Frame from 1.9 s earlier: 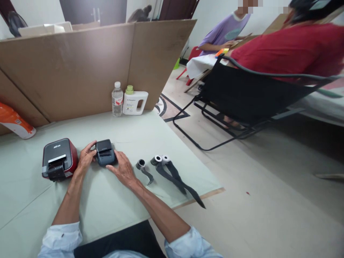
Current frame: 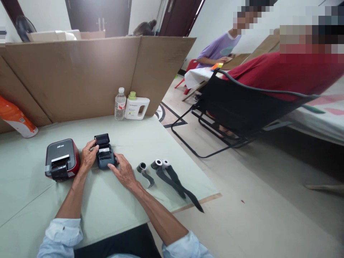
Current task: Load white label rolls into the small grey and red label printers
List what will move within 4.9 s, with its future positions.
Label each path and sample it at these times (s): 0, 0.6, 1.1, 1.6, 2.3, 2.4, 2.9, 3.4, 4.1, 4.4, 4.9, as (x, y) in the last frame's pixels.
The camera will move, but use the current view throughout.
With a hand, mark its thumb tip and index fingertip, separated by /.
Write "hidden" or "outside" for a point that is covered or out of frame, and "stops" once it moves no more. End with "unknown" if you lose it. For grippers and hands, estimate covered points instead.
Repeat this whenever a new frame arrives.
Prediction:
white label roll with short grey strip: (104, 150) (104, 150) (104, 150) (105, 151) (103, 152) (103, 152) (101, 150) (104, 145) (143, 157) (136, 162) (129, 157)
left hand: (98, 146)/(97, 141) (107, 155)/(104, 148) (104, 158)/(103, 151) (102, 151)/(103, 152) (105, 157)/(104, 152) (104, 157)/(104, 152) (103, 152)/(104, 150) (104, 147)/(105, 148) (144, 158)/(150, 156) (137, 165)/(142, 163) (131, 161)/(135, 158)
right hand: (110, 164)/(111, 153) (110, 164)/(111, 152) (110, 163)/(112, 153) (111, 162)/(110, 153) (106, 150)/(103, 153) (106, 149)/(104, 152) (104, 148)/(101, 149) (108, 140)/(106, 142) (164, 169)/(161, 170) (155, 181)/(150, 181) (143, 176)/(145, 167)

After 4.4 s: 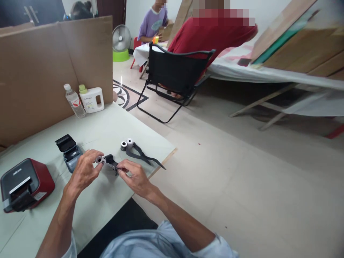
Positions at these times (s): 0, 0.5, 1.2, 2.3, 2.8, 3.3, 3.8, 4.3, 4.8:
white label roll with short grey strip: (101, 159) (89, 159) (102, 162) hidden (104, 166) stops
label roll with short dark strip: (109, 159) (108, 163) (110, 156) (110, 155) (102, 150) (78, 159) (71, 160) (73, 158) (74, 159)
left hand: (101, 162)/(105, 158) (91, 161)/(94, 157) (102, 164)/(106, 160) (108, 157)/(113, 151) (98, 152)/(104, 147) (70, 163)/(74, 157) (63, 163)/(67, 158) (67, 161)/(70, 156) (67, 162)/(71, 156)
right hand: (120, 169)/(116, 171) (112, 169)/(110, 160) (108, 156)/(106, 156) (121, 165)/(116, 162) (112, 156)/(108, 156) (88, 166)/(79, 166) (79, 165)/(70, 165) stops

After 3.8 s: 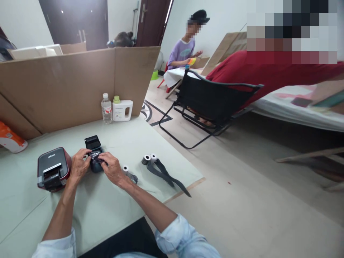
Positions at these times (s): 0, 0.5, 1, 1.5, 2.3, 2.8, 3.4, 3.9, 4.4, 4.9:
left hand: (89, 156)/(93, 153) (91, 156)/(94, 151) (90, 156)/(95, 152) (91, 155)/(93, 150) (90, 156)/(91, 147) (92, 168)/(92, 155) (95, 174)/(93, 156) (94, 174)/(92, 151) (94, 166)/(94, 148) (96, 161)/(95, 145)
right hand: (102, 162)/(95, 159) (103, 159)/(96, 157) (101, 160)/(94, 158) (101, 164)/(95, 160) (101, 166)/(95, 163) (95, 172)/(99, 152) (100, 174)/(100, 154) (101, 173)/(102, 150) (92, 175)/(87, 159) (87, 179)/(83, 172)

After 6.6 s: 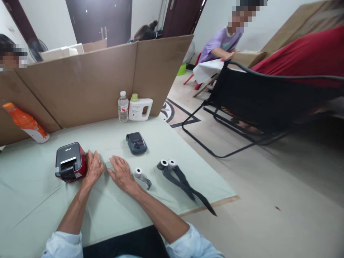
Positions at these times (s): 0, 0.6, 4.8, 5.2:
left hand: (100, 162)/(97, 151) (103, 168)/(100, 159) unknown
right hand: (109, 169)/(107, 160) (106, 174)/(107, 161) (171, 168)/(171, 166) (171, 170)/(170, 165)

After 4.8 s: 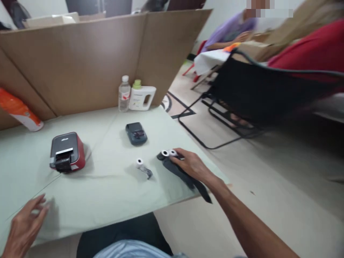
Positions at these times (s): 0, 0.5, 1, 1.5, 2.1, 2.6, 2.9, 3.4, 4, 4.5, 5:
red and black label printer: (67, 152) (65, 156) (65, 155) (78, 149) (101, 146) stops
right hand: (169, 157)/(168, 155) (168, 159)/(167, 154) (95, 175)/(93, 152) (89, 170)/(90, 147) (110, 163)/(111, 143) (107, 161)/(110, 142) (109, 173)/(114, 151) (129, 202)/(126, 186) (211, 154)/(207, 160) (216, 158)/(212, 163) (189, 151)/(186, 148)

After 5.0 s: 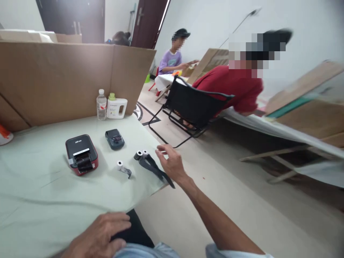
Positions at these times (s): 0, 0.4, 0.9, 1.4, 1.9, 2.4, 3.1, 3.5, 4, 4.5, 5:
wide label roll with black strip: hidden hidden hidden hidden hidden hidden hidden hidden (81, 161) (79, 154) (77, 143)
left hand: (118, 237)/(129, 221) (68, 152)/(69, 146) (74, 153)/(74, 146) (74, 155)/(75, 147) (73, 165)/(73, 156) (75, 173)/(74, 166) (74, 172)/(73, 165) (73, 172)/(73, 168) (65, 162)/(71, 155) (69, 155)/(72, 144) (77, 152)/(79, 148)
right hand: (157, 152)/(155, 150) (90, 172)/(94, 148) (84, 174)/(88, 149) (86, 172)/(85, 154) (93, 167)/(83, 160) (93, 167)/(86, 156) (94, 168)/(85, 165) (93, 168)/(85, 165) (92, 168)/(85, 164) (87, 151)/(83, 153) (80, 129)/(83, 138)

